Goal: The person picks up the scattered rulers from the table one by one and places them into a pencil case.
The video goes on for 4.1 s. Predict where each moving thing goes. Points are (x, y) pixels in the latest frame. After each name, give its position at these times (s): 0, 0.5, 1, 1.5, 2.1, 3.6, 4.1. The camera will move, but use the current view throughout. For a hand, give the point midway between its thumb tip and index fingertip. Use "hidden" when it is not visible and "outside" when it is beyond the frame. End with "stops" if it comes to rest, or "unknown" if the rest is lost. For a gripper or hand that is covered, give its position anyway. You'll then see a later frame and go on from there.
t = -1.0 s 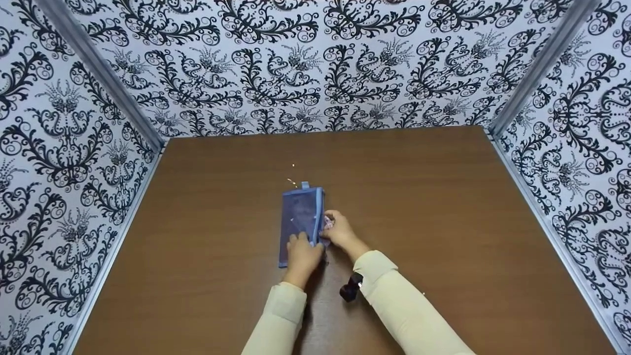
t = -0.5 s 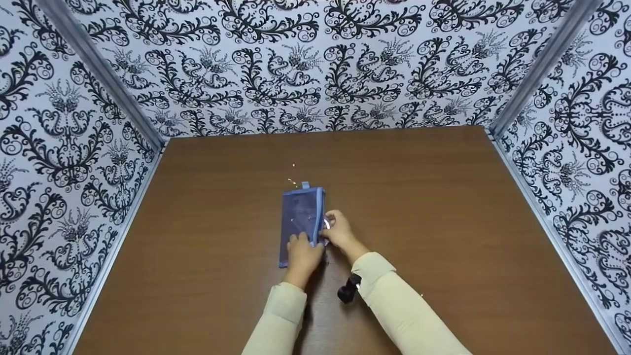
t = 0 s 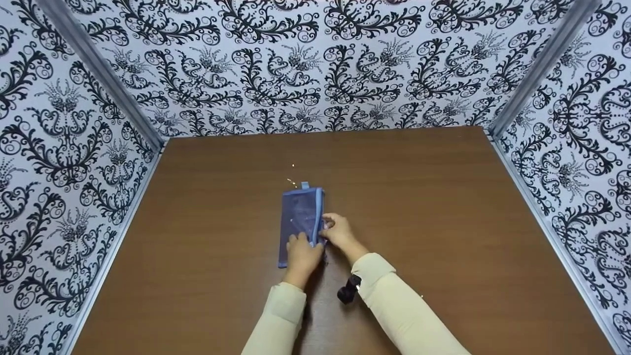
left hand: (316, 243) (315, 242) (315, 243) (315, 242) (316, 243) (302, 234) (294, 222)
right hand: (323, 227) (322, 228) (322, 229) (321, 230) (322, 231) (369, 225) (386, 208)

